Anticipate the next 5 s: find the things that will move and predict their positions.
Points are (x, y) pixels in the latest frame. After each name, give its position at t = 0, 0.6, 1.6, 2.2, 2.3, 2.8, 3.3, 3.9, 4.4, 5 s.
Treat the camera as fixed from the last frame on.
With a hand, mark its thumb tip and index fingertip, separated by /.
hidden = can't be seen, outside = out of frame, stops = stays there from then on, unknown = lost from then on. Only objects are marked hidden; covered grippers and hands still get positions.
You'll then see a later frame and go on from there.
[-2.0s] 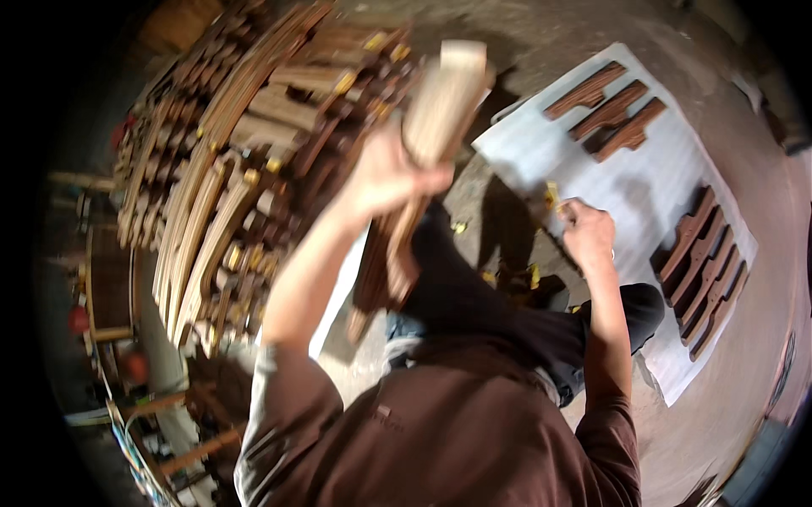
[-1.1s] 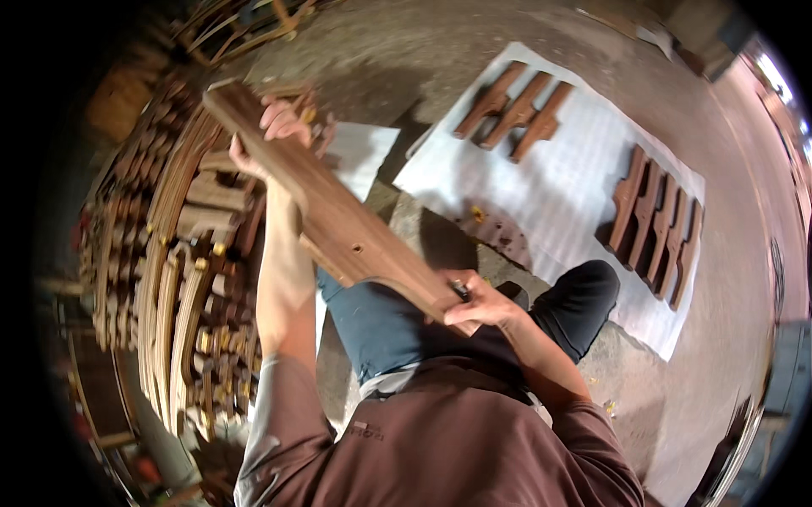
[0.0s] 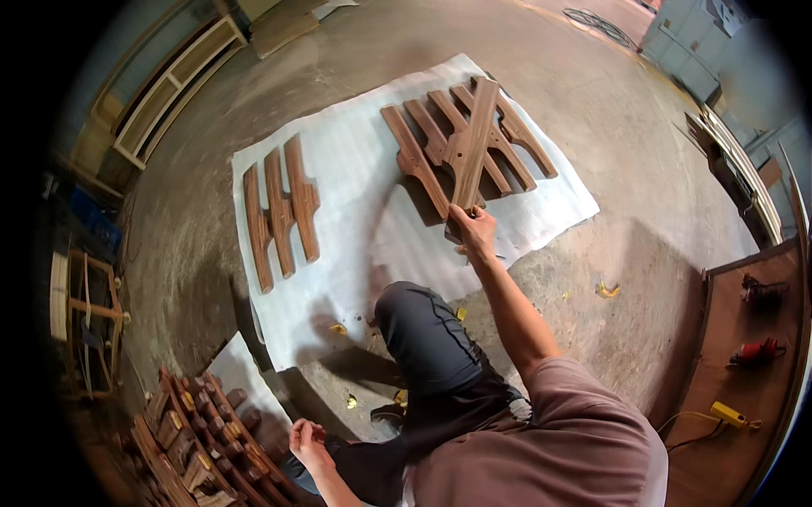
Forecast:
shaped wooden rail: (472, 150) (504, 168) (477, 182) stops
shaped wooden rail: hidden hidden hidden outside outside outside outside (180, 496) (176, 491) outside
metal utility knife: hidden hidden (361, 273) (378, 324) (385, 319) (372, 306) (369, 309) hidden hidden (292, 382)
left hand: (307, 422)/(304, 419) (319, 409)/(314, 406) (333, 377)/(315, 361) (337, 391)/(319, 380) (330, 393)/(319, 381) (278, 416)/(258, 394) (260, 429)/(249, 417) outside (190, 479)/(190, 490) (289, 454)/(257, 409)
right hand: (453, 203)/(456, 209) (456, 194)/(459, 202) (354, 288)/(348, 287) (354, 320)/(364, 320) (364, 319)/(372, 315) (368, 313)/(378, 310) (369, 319)/(380, 318) (400, 322)/(410, 320) (386, 324)/(396, 326) (272, 393)/(258, 384)

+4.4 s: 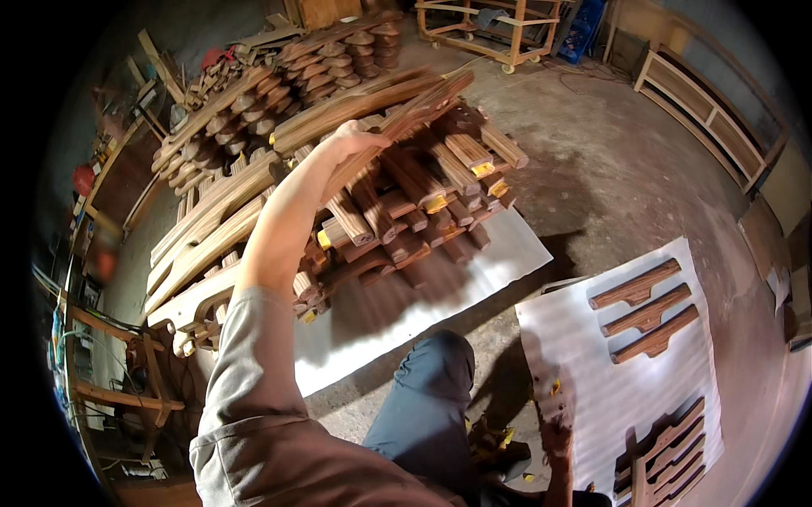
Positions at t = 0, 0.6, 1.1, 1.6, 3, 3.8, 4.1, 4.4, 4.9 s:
shaped wooden rail: (384, 132) (628, 503) (558, 488) (528, 464) (534, 454) (558, 436) (555, 448) (517, 483) (463, 447)
metal utility knife: hidden (618, 459) (578, 450) (534, 486) (510, 502) (575, 495) (600, 487) outside (568, 461)
yellow tape strip: hidden hidden hidden hidden (493, 468) (579, 421) (595, 445) (576, 449) (548, 453)
left hand: (382, 145)/(358, 132) (521, 420)/(556, 366) (493, 443)/(515, 405) (486, 401)/(502, 378) (538, 362)/(559, 360) (551, 358)/(553, 360) (550, 356)/(553, 360) (544, 427)/(543, 419) (503, 462)/(536, 445)
right hand: (546, 424)/(542, 432) (606, 431)/(625, 427) (571, 437)/(578, 439) (523, 479)/(526, 480) (511, 487)/(515, 487) (565, 466)/(586, 470) (593, 464)/(602, 466) (610, 485)/(610, 484) (544, 452)/(548, 452)

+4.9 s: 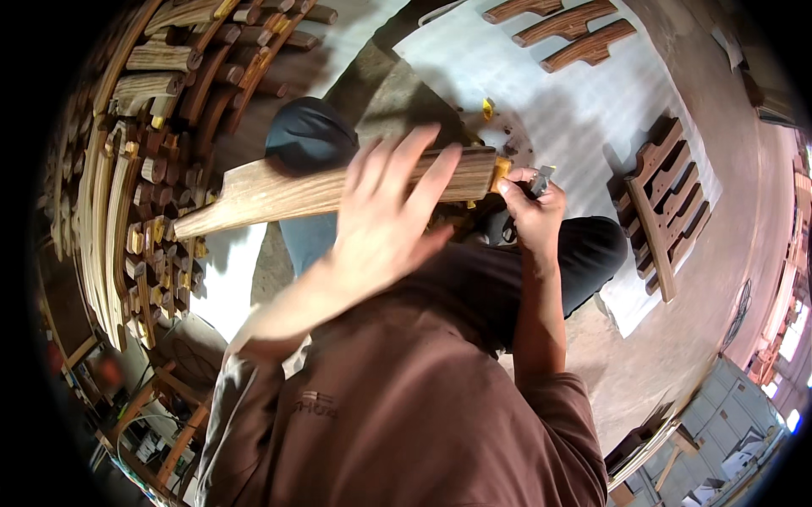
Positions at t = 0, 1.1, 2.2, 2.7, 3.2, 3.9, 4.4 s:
metal utility knife: (540, 183) (544, 176) (585, 209) (521, 202) (524, 192) (589, 192) (621, 229)
yellow tape strip: (501, 172) (496, 162) (491, 158) (496, 157) (499, 161) (505, 126) (558, 206)
left hand: (443, 205)/(458, 152) (425, 178)/(432, 148) (420, 187)/(429, 139) (422, 184)/(434, 136) (423, 189)/(436, 143) (411, 183)/(417, 139) (407, 193)/(416, 140)
right hand: (503, 180)/(507, 178) (535, 173)/(544, 165) (551, 207)/(569, 198) (491, 187)/(504, 185) (501, 186)/(509, 185) (576, 147)/(592, 133) (555, 192)/(596, 156)

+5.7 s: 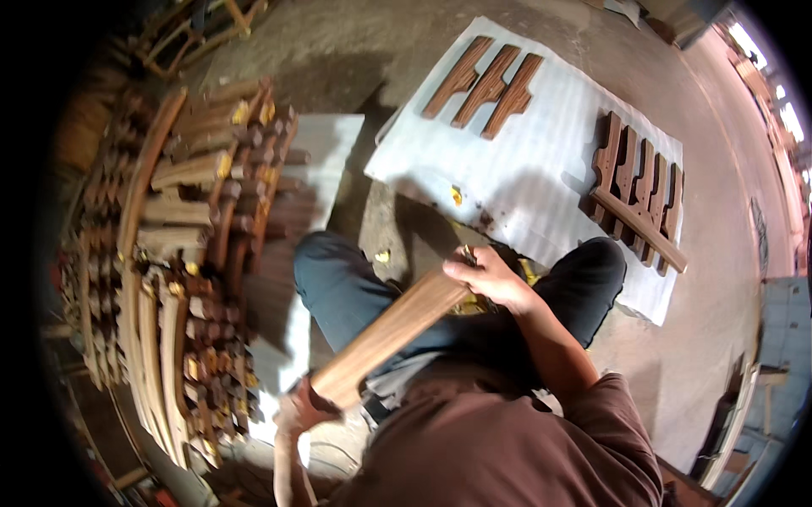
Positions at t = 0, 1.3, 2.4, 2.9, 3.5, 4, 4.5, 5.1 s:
shaped wooden rail: (387, 336) (514, 109) (537, 112) stops
metal utility knife: (468, 256) (573, 174) (546, 178) (464, 215) (498, 222) (512, 221) (479, 220) (465, 219)
left hand: (346, 418)/(316, 381) (488, 175)/(473, 165) (547, 151)/(548, 147) (452, 204)/(455, 199) (436, 202)/(433, 199) (258, 165)/(261, 150) (230, 174)/(225, 155) (346, 155)/(344, 132)
right hand: (445, 265)/(456, 270) (558, 181)/(556, 185) (540, 181)/(534, 183) (468, 230)/(468, 241) (512, 232)/(516, 232) (516, 227)/(517, 223) (490, 226)/(494, 226) (473, 229)/(480, 229)

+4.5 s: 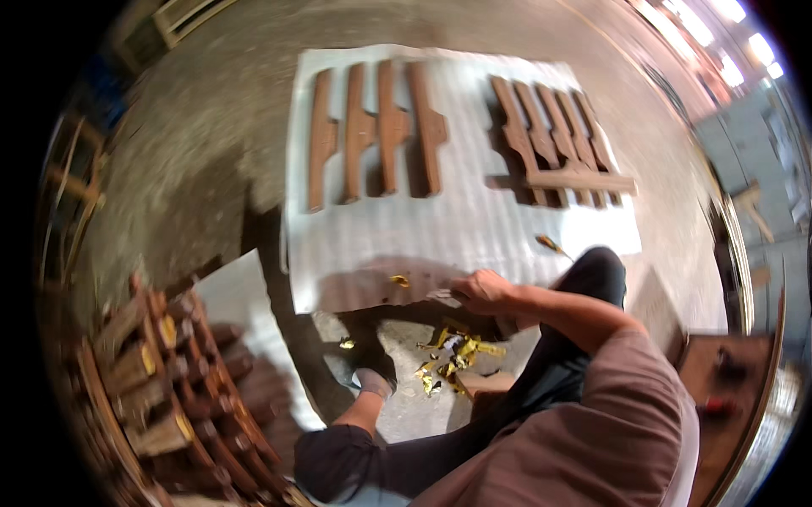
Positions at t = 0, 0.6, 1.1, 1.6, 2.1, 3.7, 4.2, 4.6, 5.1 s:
shaped wooden rail: hidden hidden (122, 410) (406, 441) (408, 445) (434, 473) (431, 479) stops
metal utility knife: (443, 294) (429, 301) (467, 275) (527, 233) (493, 297) (487, 331) (516, 351) (514, 360) (564, 337)
yellow tape strip: hidden hidden (75, 129) (496, 240) (469, 318) (485, 363) (490, 368) (495, 366) (502, 373)
left hand: (187, 406)/(168, 391) (277, 331)/(257, 305) (238, 458)/(200, 437) (337, 462)/(323, 464) (345, 490)/(333, 492) (445, 410)/(430, 389) (451, 416)/(435, 394) (455, 417)/(441, 393) (453, 426)/(440, 399)
right hand: (458, 295)/(461, 291) (443, 307)/(448, 301) (476, 251)/(468, 250) (509, 227)/(486, 213) (475, 331)/(462, 315) (479, 353)/(487, 348) (532, 348)/(533, 342) (531, 355)/(520, 353) (556, 335)/(538, 341)

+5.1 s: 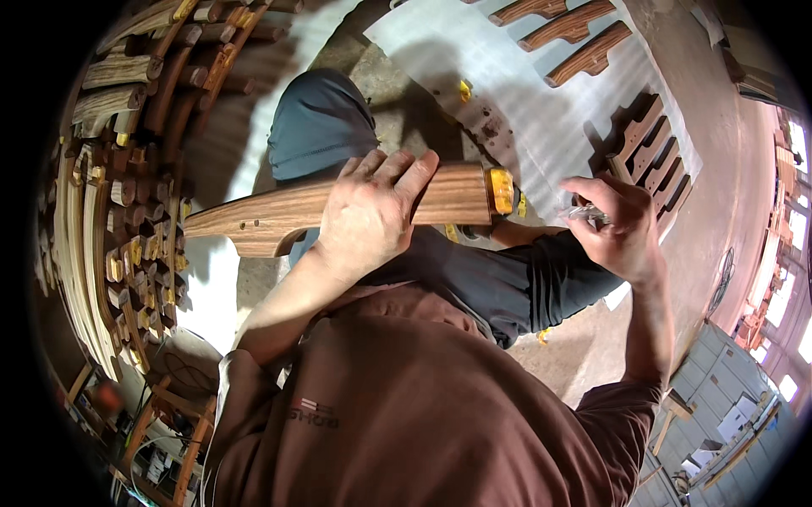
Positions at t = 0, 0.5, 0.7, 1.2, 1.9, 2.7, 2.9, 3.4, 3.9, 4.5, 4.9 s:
shaped wooden rail: (336, 209) (334, 220) (332, 223) (334, 205) (331, 169) (316, 187) (315, 187) (316, 188) (336, 183) (266, 55) (365, 101)
metal utility knife: (586, 213) (520, 246) (538, 211) (525, 169) (568, 196) (509, 156) (539, 136) (519, 149) (528, 128) (455, 159) (444, 181)
yellow tape strip: (501, 191) (498, 220) (498, 222) (498, 192) (510, 161) (474, 167) hidden hidden hidden hidden hidden
left hand: (400, 203)/(428, 153) (396, 227)/(430, 173) (401, 221)/(435, 178) (405, 208)/(428, 152) (401, 158)/(415, 91) (384, 157)/(392, 100) (387, 157)/(398, 105) (388, 161)/(400, 108) (386, 172)/(394, 105) unknown
right hand: (577, 208)/(568, 187) (524, 212)/(518, 209) (514, 200)/(516, 196) (501, 169)/(497, 154) (525, 191)/(527, 187) (495, 152)/(499, 148) (497, 128)/(502, 124) (487, 148)/(500, 142) (514, 127)/(524, 119) (408, 174)/(415, 130) (418, 161)/(403, 137)

